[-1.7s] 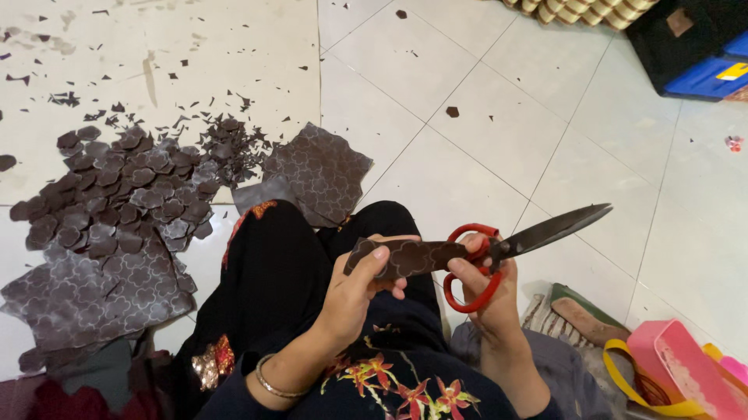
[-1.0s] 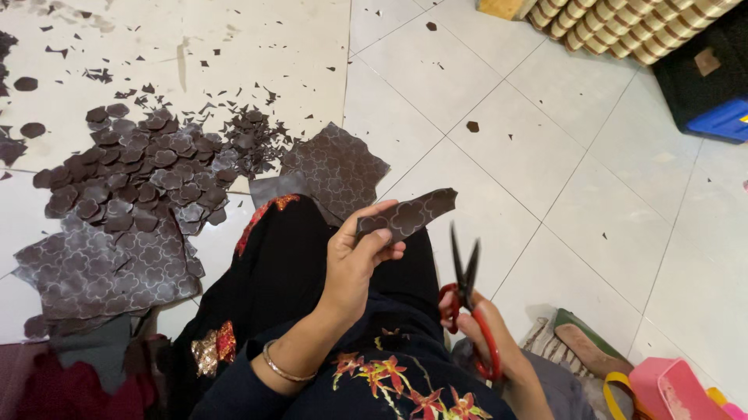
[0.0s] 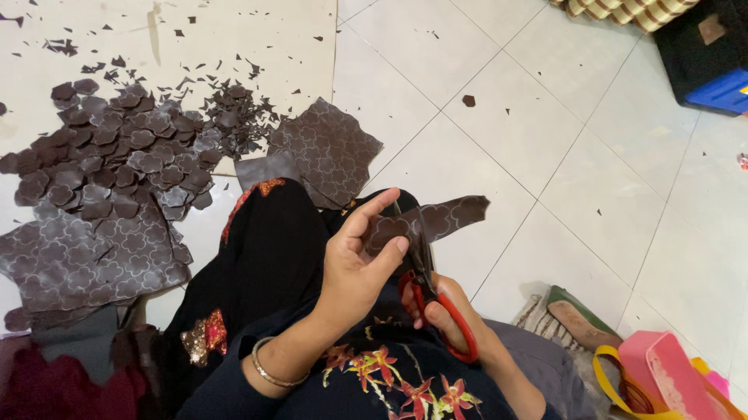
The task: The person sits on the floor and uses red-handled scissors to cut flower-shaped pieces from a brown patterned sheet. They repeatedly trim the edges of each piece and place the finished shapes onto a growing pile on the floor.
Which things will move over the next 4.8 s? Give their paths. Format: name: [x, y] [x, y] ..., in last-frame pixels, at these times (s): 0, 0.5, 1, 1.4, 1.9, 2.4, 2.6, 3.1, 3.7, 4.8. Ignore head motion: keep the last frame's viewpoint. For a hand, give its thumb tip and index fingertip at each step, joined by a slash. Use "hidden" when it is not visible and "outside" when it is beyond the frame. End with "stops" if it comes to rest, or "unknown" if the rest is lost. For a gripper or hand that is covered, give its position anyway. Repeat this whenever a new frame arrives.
brown patterned strip: [430, 223] [429, 223] [430, 225] [428, 225] [424, 221] [424, 212] [426, 212] [434, 221] [333, 230] [333, 230]
left hand: [403, 242]/[395, 194] [407, 248]/[400, 199] [406, 250]/[402, 204] [404, 251]/[401, 206] [405, 253]/[404, 208] [406, 252]/[399, 202] [405, 255]/[385, 192] [412, 265]/[393, 202] [407, 255]/[402, 249] [407, 257]/[402, 255]
right hand: [437, 308]/[411, 302] [442, 311]/[411, 304] [438, 312]/[420, 311] [439, 315]/[420, 312] [440, 317]/[425, 316] [444, 318]/[429, 320] [450, 322]/[424, 321] [452, 317]/[426, 321] [456, 330]/[408, 285] [474, 327]/[428, 313]

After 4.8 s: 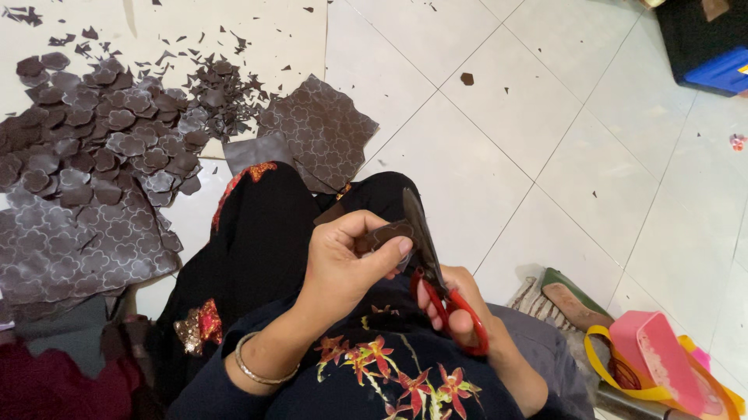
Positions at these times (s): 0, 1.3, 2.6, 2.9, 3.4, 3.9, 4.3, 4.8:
left hand: [404, 243]/[399, 241] [397, 232]/[383, 224] [405, 238]/[385, 230] [404, 236]/[389, 229] stops
right hand: [472, 314]/[425, 299] [440, 305]/[400, 267] [462, 308]/[411, 260] [460, 308]/[411, 261] [457, 316]/[405, 275] [462, 313]/[407, 277] [463, 312]/[410, 283] [462, 316]/[406, 272]

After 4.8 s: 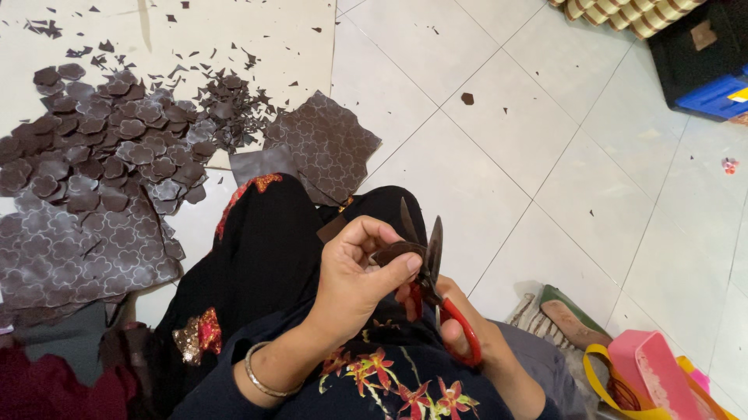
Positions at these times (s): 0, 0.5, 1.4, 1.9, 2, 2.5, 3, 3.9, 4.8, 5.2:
red-handled scissors: [429, 287] [429, 288] [429, 284] [429, 286] [429, 286] [430, 284] [452, 261] [466, 238] [417, 263] [420, 266]
brown flower-shaped piece: [400, 251] [398, 251] [399, 247] [395, 246] [394, 246] [393, 247] [394, 246] [406, 247] [384, 222] [385, 227]
left hand: [412, 258]/[397, 242] [411, 257]/[396, 241] [409, 253]/[393, 237] [407, 253]/[392, 238] [407, 254]/[392, 237] [406, 251]/[391, 236] [407, 257]/[402, 236] [403, 247]/[404, 238] [396, 227]/[392, 224] [398, 233]/[394, 226]
right hand: [462, 331]/[407, 286] [463, 322]/[408, 287] [461, 327]/[402, 285] [469, 323]/[413, 300] [469, 322]/[412, 299] [473, 321]/[419, 304] [447, 293]/[422, 262] [429, 254]/[426, 250] [428, 299]/[398, 277] [438, 302]/[405, 286]

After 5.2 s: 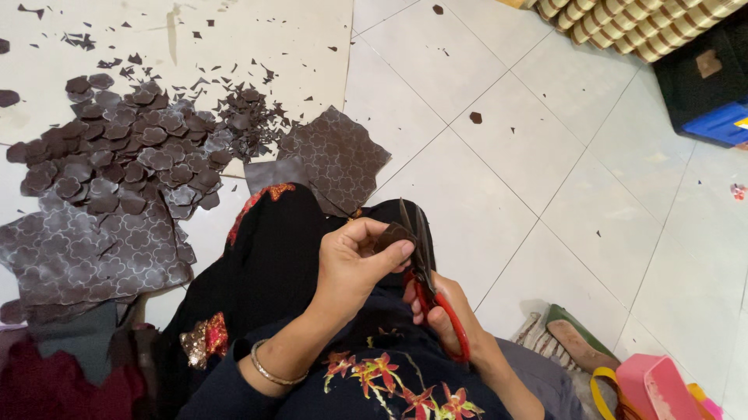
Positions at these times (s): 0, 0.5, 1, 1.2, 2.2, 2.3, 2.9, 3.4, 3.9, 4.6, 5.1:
red-handled scissors: [427, 278] [441, 271] [428, 277] [428, 280] [426, 289] [426, 290] [426, 288] [435, 277] [425, 283] [423, 280] [423, 263]
left hand: [406, 244]/[402, 238] [392, 236]/[402, 227] [400, 251]/[398, 238] [401, 253]/[400, 244] [402, 251]/[397, 253] [401, 252]/[395, 252] [406, 251]/[397, 255] [401, 251]/[393, 253] [404, 256]/[395, 260] [401, 254]/[393, 256] [390, 228]/[389, 229]
right hand: [444, 314]/[411, 298] [456, 303]/[421, 284] [448, 317]/[414, 290] [446, 317]/[412, 294] [445, 321]/[405, 298] [447, 324]/[406, 299] [451, 321]/[404, 298] [460, 318]/[414, 289] [450, 324]/[411, 294] [451, 316]/[410, 296] [445, 290]/[411, 285]

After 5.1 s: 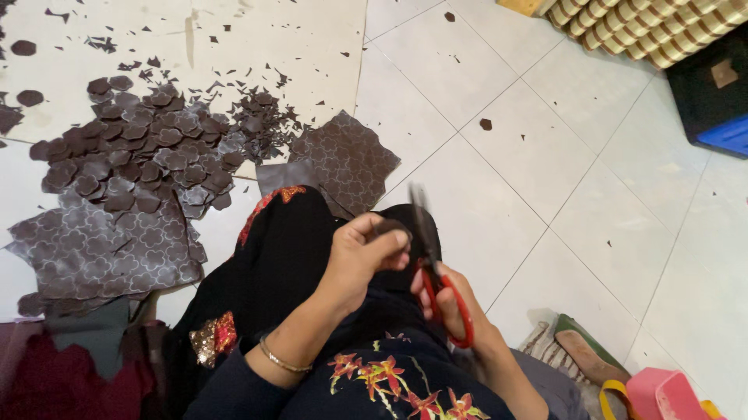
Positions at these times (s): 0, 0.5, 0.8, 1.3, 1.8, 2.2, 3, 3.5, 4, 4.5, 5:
red-handled scissors: [431, 268] [419, 266] [425, 261] [426, 257] [425, 257] [427, 257] [427, 255] [426, 256] [414, 265] [430, 308] [436, 318]
brown flower-shaped piece: [392, 233] [315, 187] [295, 184] [292, 186] [274, 185] [251, 187] [198, 229] [196, 229] [293, 196] [379, 236] [388, 248]
left hand: [400, 232]/[398, 233] [297, 179]/[312, 176] [276, 175]/[299, 167] [281, 190]/[281, 161] [257, 184]/[261, 159] [242, 180]/[237, 158] [190, 215]/[180, 208] [185, 216]/[178, 206] [306, 198]/[295, 172] [387, 248]/[382, 213] [399, 259]/[390, 218]
right hand: [453, 295]/[419, 290] [419, 259]/[405, 284] [429, 249]/[409, 278] [431, 247]/[412, 277] [431, 246]/[413, 278] [431, 245]/[413, 276] [433, 245]/[416, 276] [431, 244]/[415, 277] [408, 272]/[404, 284] [433, 337]/[423, 326] [451, 355]/[437, 343]

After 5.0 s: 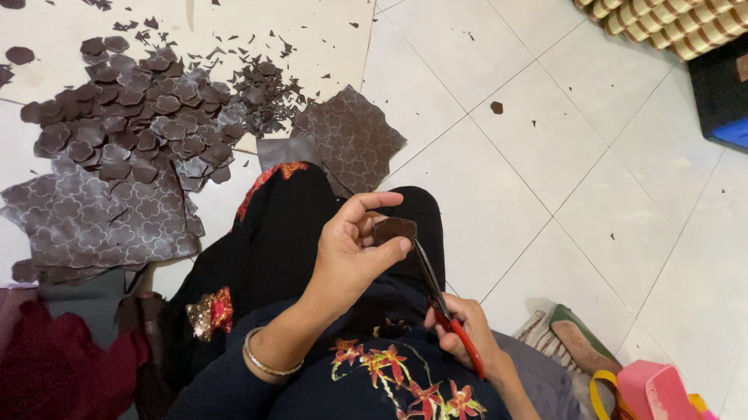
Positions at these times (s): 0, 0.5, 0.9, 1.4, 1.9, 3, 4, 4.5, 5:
red-handled scissors: [438, 303] [440, 303] [444, 299] [486, 263] [503, 248] [451, 277] [447, 274] [460, 289] [452, 291]
brown flower-shaped piece: [395, 231] [398, 233] [405, 228] [430, 246] [444, 248] [421, 247] [415, 243] [404, 239] [410, 243]
left hand: [406, 242]/[399, 199] [409, 245]/[404, 203] [417, 240]/[411, 203] [435, 252]/[435, 237] [435, 260]/[436, 243] [428, 257]/[430, 242] [424, 248]/[426, 239] [422, 248]/[420, 242] [424, 255]/[417, 251]
right hand: [452, 341]/[437, 328] [449, 341]/[446, 331] [453, 339]/[439, 320] [460, 283]/[447, 268] [464, 255]/[462, 266] [461, 312]/[426, 284] [466, 319]/[427, 278] [473, 322]/[442, 295] [468, 330]/[438, 301]

